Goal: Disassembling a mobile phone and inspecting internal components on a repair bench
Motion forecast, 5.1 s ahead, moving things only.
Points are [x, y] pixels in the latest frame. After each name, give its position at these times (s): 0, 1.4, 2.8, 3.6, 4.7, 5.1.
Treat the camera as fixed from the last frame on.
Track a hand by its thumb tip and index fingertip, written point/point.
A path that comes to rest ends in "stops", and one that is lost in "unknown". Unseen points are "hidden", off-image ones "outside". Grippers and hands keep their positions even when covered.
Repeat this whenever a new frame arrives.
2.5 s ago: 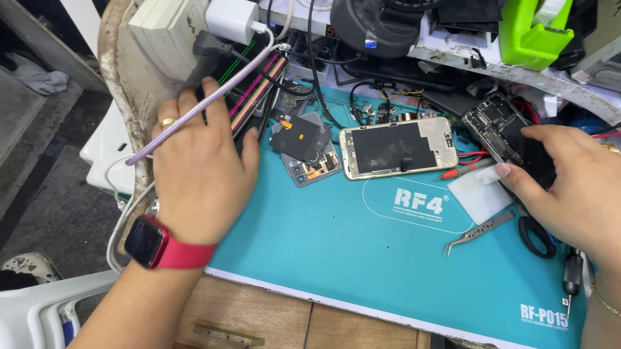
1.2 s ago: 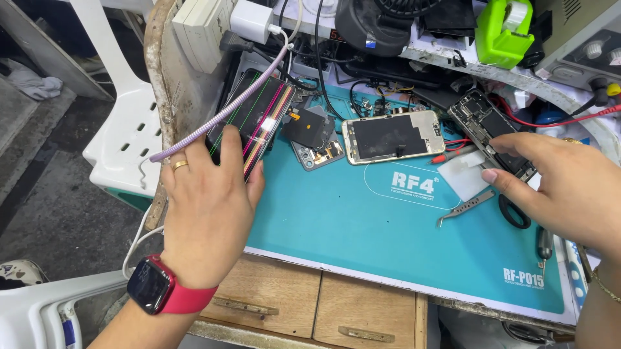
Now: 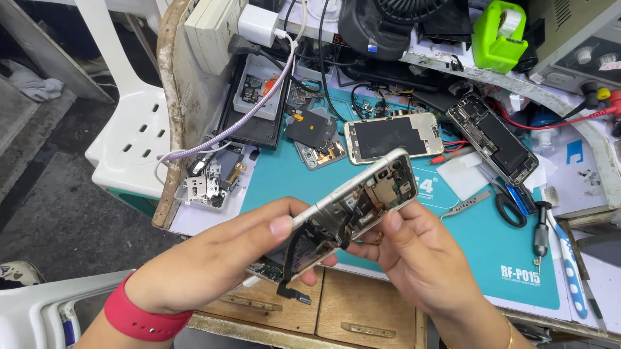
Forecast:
opened silver flip phone: [335, 219] [388, 227] [401, 178] [396, 182] [415, 181] [383, 164]
curved metal tweezers: [464, 206] [464, 206] [464, 206] [481, 188] hidden hidden
left hand: [292, 218]/[325, 249] [265, 259]/[256, 246] [397, 156]/[413, 154] [384, 152]/[407, 157] [413, 167]/[431, 156] [359, 142]/[381, 137]
right hand: [390, 218]/[371, 214] [435, 239]/[426, 238] [454, 149]/[449, 137] [468, 197]/[463, 181] [439, 165]/[441, 169] [428, 179]/[426, 175]

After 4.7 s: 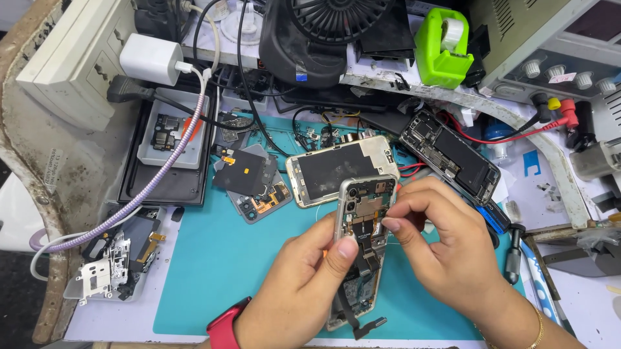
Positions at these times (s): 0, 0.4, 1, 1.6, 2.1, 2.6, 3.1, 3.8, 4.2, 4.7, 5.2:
opened silver flip phone: [361, 250] [327, 217] [342, 228] [344, 235] [343, 236] [342, 237] [341, 236] stops
left hand: [354, 240]/[378, 210] [295, 196]/[322, 182] [348, 246]/[347, 189] [348, 250]/[352, 193] [354, 251]/[350, 199] [344, 252]/[352, 204] [342, 252]/[350, 205] [343, 254]/[348, 205] stops
right hand: [389, 217]/[392, 220] [379, 234]/[376, 229] [370, 243]/[363, 236] [369, 247]/[362, 241] [368, 248]/[363, 243] [364, 252]/[361, 247] [365, 249]/[363, 248] [369, 249]/[362, 240] stops

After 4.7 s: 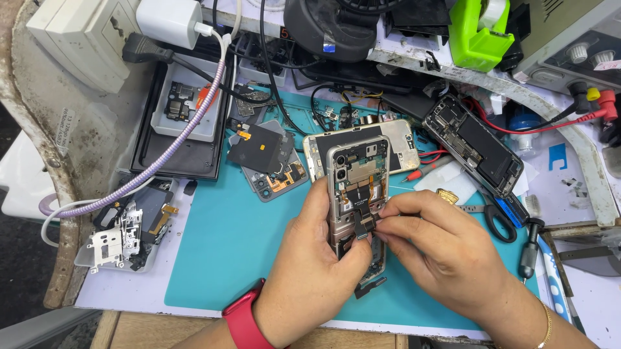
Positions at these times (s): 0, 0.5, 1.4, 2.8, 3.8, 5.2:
opened silver flip phone: [357, 217] [358, 217] [358, 221] [361, 242] [378, 219] [387, 227]
left hand: [361, 237]/[367, 191] [360, 239]/[367, 192] [358, 237]/[370, 184] [363, 247]/[377, 206] [376, 255]/[384, 167] [380, 242]/[386, 170]
right hand: [385, 235]/[379, 226] [385, 232]/[382, 227] [386, 234]/[378, 233] [386, 245]/[380, 255] [408, 213]/[387, 187] [409, 219]/[390, 200]

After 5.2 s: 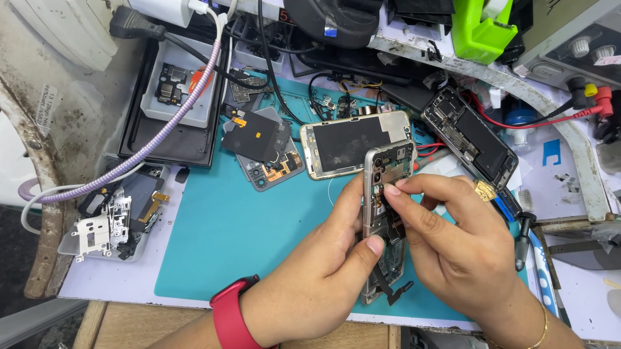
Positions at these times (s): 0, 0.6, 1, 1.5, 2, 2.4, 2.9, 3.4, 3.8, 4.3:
opened silver flip phone: [386, 219] [382, 219] [382, 220] [387, 220] [406, 225] [368, 210] [369, 210] [363, 210] [354, 200] [335, 179]
left hand: [381, 234]/[387, 161] [376, 228]/[381, 158] [374, 229]/[381, 158] [381, 234]/[384, 161] [393, 259]/[394, 177] [362, 206]/[366, 147] [384, 231]/[371, 153] [370, 227]/[365, 153] [360, 221]/[353, 157] [336, 199]/[325, 135]
right hand: [409, 211]/[390, 191] [411, 216]/[383, 191] [418, 210]/[388, 189] [407, 213]/[391, 192] [422, 216]/[427, 213] [439, 219]/[454, 208] [445, 216]/[455, 179] [406, 216]/[391, 212] [404, 223]/[396, 213] [384, 235]/[375, 227]

